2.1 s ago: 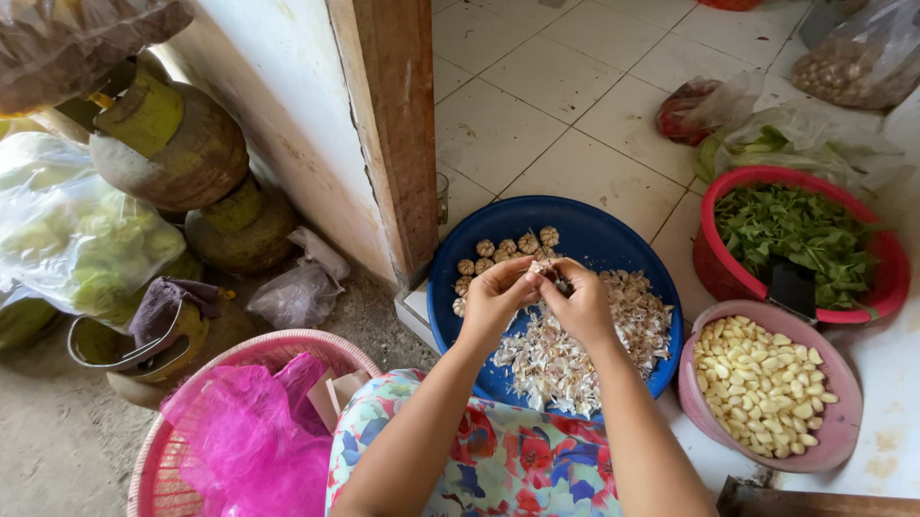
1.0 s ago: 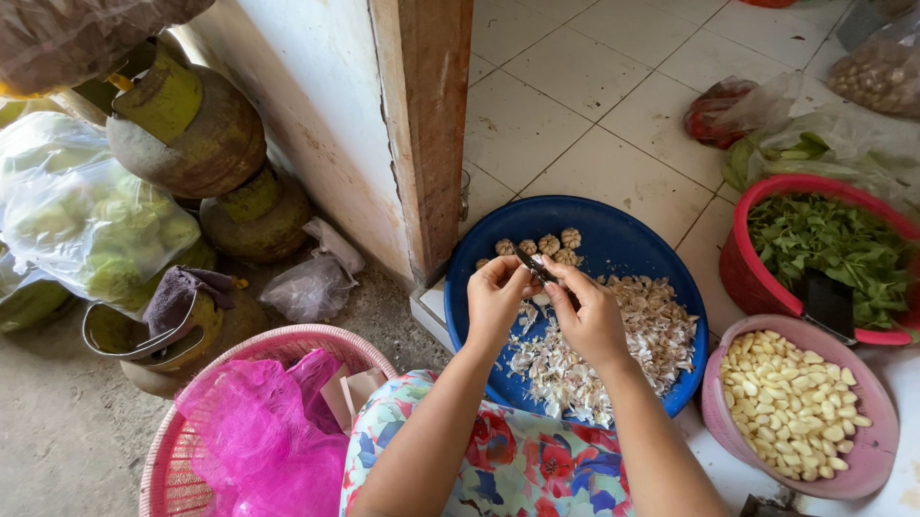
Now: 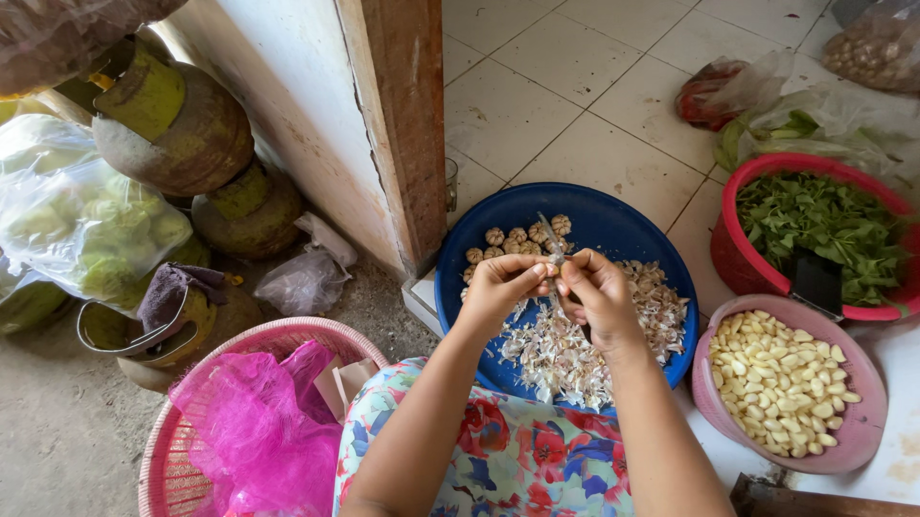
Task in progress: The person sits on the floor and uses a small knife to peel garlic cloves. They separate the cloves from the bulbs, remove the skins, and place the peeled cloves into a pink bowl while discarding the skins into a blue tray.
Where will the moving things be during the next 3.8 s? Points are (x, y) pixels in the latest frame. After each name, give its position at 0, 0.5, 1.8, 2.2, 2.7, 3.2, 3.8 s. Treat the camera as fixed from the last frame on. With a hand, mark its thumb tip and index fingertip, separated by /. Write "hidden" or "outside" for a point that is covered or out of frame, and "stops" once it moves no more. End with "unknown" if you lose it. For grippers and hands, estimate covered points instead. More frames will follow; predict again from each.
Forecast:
small knife with dark handle: (558, 257) (565, 280) (558, 261) (557, 258) (555, 259) (555, 251) (576, 253)
garlic clove: (551, 269) (562, 263) (550, 254) (548, 258) (545, 257) (542, 248) (530, 250)
left hand: (542, 268)/(550, 262) (548, 268)/(550, 259) (545, 266)/(542, 243) (550, 264)/(539, 250) (547, 261)/(538, 249) (543, 253)/(541, 243) (528, 246)/(534, 244)
right hand: (566, 265)/(566, 275) (576, 271)/(574, 274) (572, 271)/(558, 255) (568, 271)/(556, 255) (566, 273)/(551, 250) (564, 267)/(551, 246) (591, 268)/(577, 253)

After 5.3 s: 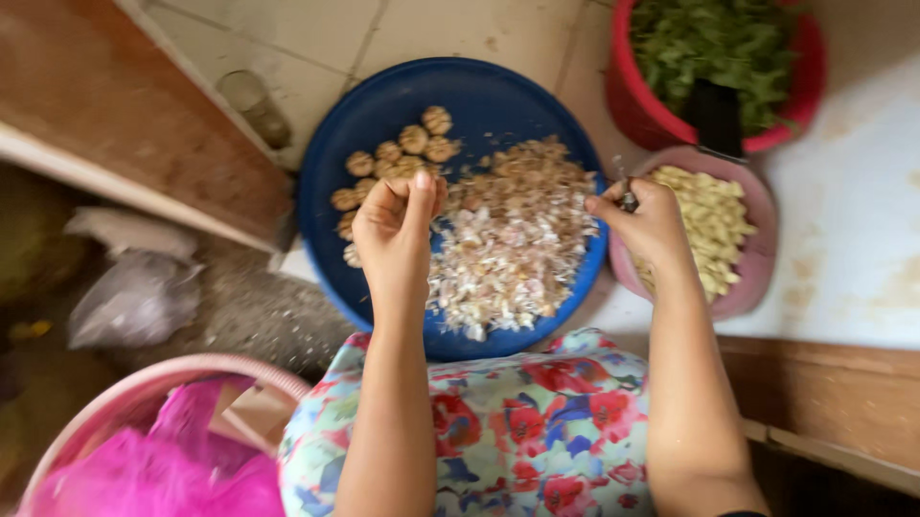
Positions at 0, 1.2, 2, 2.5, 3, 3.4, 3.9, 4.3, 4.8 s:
small knife with dark handle: (627, 195) hidden hidden hidden hidden hidden (425, 131) (415, 219) (448, 228)
whole garlic bulb: hidden (448, 154) (448, 154) (448, 154) (444, 172) (448, 181) (399, 164) (363, 286) (415, 285)
left hand: (422, 174)/(433, 189) (328, 199)/(333, 203) (340, 204)/(346, 207) (353, 202)/(375, 221) (364, 206)/(379, 220) (369, 210)/(381, 220) (352, 198)/(341, 185) (352, 211)/(393, 193) (411, 205)/(442, 207)
right hand: (591, 203)/(603, 205) (384, 269)/(375, 246) (473, 197)/(482, 177) (466, 165)/(464, 136) (454, 181)/(456, 156) (455, 199)/(459, 169) (408, 173)/(408, 138) (380, 250)/(379, 216) (428, 252)/(438, 244)

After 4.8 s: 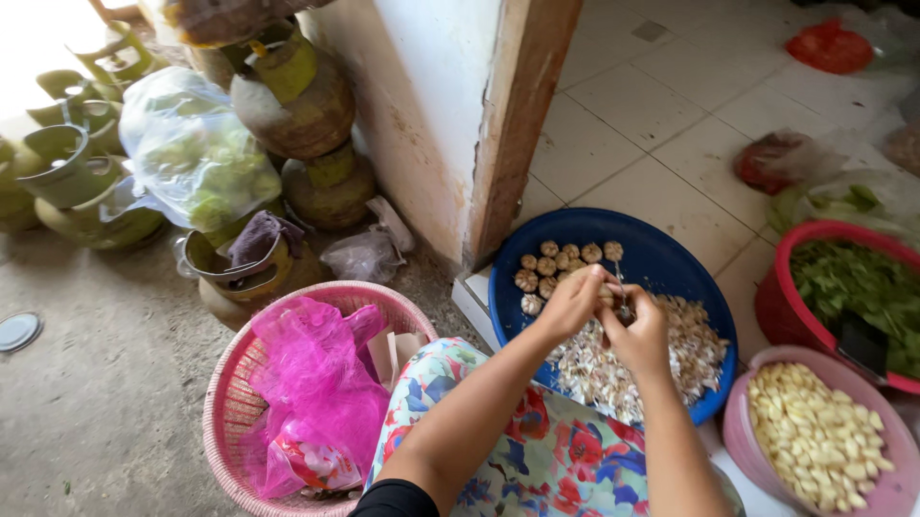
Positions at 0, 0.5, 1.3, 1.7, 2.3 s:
small knife with dark handle: (621, 294) (633, 291) (597, 269) (620, 275) (641, 282)
left hand: (599, 273)/(614, 287) (618, 277)/(607, 271) (573, 261)/(583, 265) (560, 246)/(572, 258) (595, 277)/(599, 272)
right hand: (600, 302)/(607, 303) (614, 295)/(615, 301) (582, 283)/(575, 275) (600, 275)/(591, 272) (613, 272)/(615, 275)

